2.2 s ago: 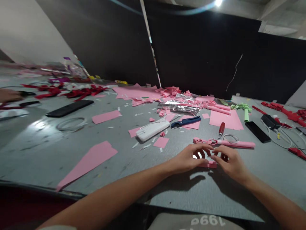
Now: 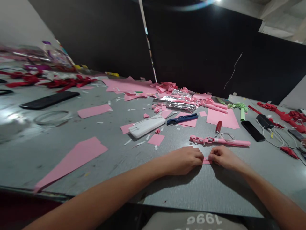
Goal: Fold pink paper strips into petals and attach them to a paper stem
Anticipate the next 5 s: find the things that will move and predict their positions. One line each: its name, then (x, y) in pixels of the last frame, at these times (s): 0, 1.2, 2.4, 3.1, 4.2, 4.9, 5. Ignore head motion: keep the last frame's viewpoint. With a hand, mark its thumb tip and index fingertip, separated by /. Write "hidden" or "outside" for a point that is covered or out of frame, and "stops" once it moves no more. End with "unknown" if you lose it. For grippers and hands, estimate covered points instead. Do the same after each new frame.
folded pink paper strip: (206, 161) (206, 162) (208, 161) (204, 158) (211, 154) (210, 162) (211, 163)
left hand: (198, 163)/(200, 168) (198, 164)/(203, 168) (200, 164)/(203, 168) (201, 161)/(198, 162) (210, 163)/(202, 170) (206, 153)/(205, 157) (206, 153)/(204, 158)
right hand: (209, 158)/(212, 162) (210, 157)/(211, 162) (210, 156)/(213, 158) (209, 158)/(210, 159) (210, 146)/(209, 152) (202, 158)/(203, 165) (202, 158)/(204, 165)

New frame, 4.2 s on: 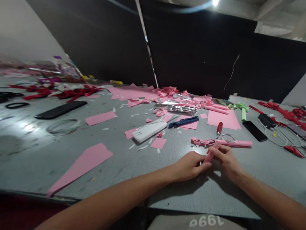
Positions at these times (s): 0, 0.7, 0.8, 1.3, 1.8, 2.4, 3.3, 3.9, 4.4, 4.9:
folded pink paper strip: (211, 155) (211, 163) (211, 164) (213, 166) (212, 166) (212, 160) (212, 162) (209, 166) (209, 166) (209, 161)
left hand: (211, 164)/(203, 172) (207, 154)/(206, 159) (207, 154)/(205, 159) (207, 155)/(205, 160) (207, 154)/(204, 160) (206, 153)/(203, 155) (206, 153)/(206, 158) (206, 154)/(204, 159) (206, 153)/(203, 158) (204, 155)/(205, 156)
right hand: (210, 147)/(210, 153) (202, 160)/(204, 166) (203, 159)/(205, 167) (202, 161)/(205, 167) (201, 161)/(204, 167) (205, 155)/(206, 161) (203, 159)/(205, 161) (204, 158)/(205, 161) (203, 159)/(206, 162) (205, 154)/(207, 158)

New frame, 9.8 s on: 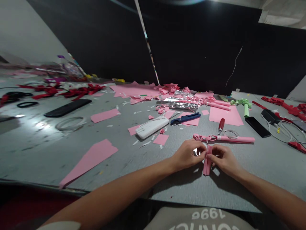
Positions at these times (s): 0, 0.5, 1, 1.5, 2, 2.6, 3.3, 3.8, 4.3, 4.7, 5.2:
folded pink paper strip: (207, 161) (209, 161) (211, 160) (212, 157) (213, 157) (209, 156) (204, 156) (204, 153) (206, 159) (207, 164) (207, 164)
thin white tape roll: (230, 134) (230, 134) (230, 134) (230, 134) (230, 134) (230, 134) (230, 134) (228, 134) (225, 136) (220, 132) (217, 139)
left hand: (205, 153)/(205, 155) (202, 152)/(203, 155) (199, 148)/(200, 150) (191, 131)/(190, 132) (192, 128)/(186, 135) (203, 149)/(202, 154) (198, 155)/(192, 159) (195, 150)/(196, 150) (195, 153)/(196, 159) (196, 152)/(198, 155) (210, 142)/(214, 138)
right hand: (205, 155)/(206, 156) (207, 156)/(207, 157) (206, 155)/(207, 156) (209, 152)/(210, 153) (207, 152)/(207, 153) (205, 154)/(206, 157) (210, 155)/(214, 159) (228, 137)/(226, 137) (230, 135)/(228, 135) (225, 137)/(224, 140) (222, 145)/(218, 147)

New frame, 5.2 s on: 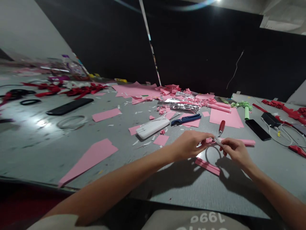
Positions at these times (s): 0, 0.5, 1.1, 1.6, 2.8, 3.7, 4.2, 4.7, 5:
folded pink paper strip: (207, 167) (207, 167) (207, 167) (207, 167) (207, 167) (207, 167) (211, 167) (211, 162) (211, 159)
thin white tape roll: (218, 141) (216, 142) (218, 121) (218, 123) (233, 127) (237, 125) stops
left hand: (210, 143)/(215, 140) (214, 141)/(214, 140) (216, 128)/(220, 127) (212, 129)/(214, 130) (199, 128)/(200, 119) (203, 130)/(206, 122) (203, 169)/(205, 171) (202, 166)/(209, 164) (200, 164)/(208, 163)
right hand: (222, 147)/(219, 149) (218, 149)/(214, 152) (216, 131)/(212, 133) (214, 129)/(211, 134) (233, 127)/(231, 126) (208, 135)/(211, 140) (221, 156)/(219, 154) (216, 161)/(212, 156) (218, 149)/(221, 154)

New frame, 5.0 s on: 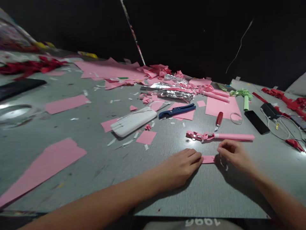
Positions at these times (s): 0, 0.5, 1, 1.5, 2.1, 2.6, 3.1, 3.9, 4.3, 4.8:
folded pink paper strip: (207, 159) (206, 158) (207, 158) (207, 158) (208, 157) (209, 159) (211, 162) (212, 168) (216, 172) (215, 170)
left hand: (195, 165)/(204, 163) (199, 167)/(208, 162) (198, 168)/(207, 162) (198, 168)/(206, 162) (198, 167)/(207, 164) (198, 168)/(206, 165) (211, 164)/(201, 170) (215, 165)/(209, 170) (210, 158)/(206, 162) (208, 156)/(204, 161)
right hand: (216, 149)/(218, 154) (211, 158)/(216, 164) (212, 159)/(215, 165) (213, 158)/(216, 164) (213, 159)/(218, 158) (214, 161)/(211, 158) (213, 161)/(215, 163) (209, 158)/(210, 164) (206, 163)/(210, 168) (208, 161)/(208, 166)

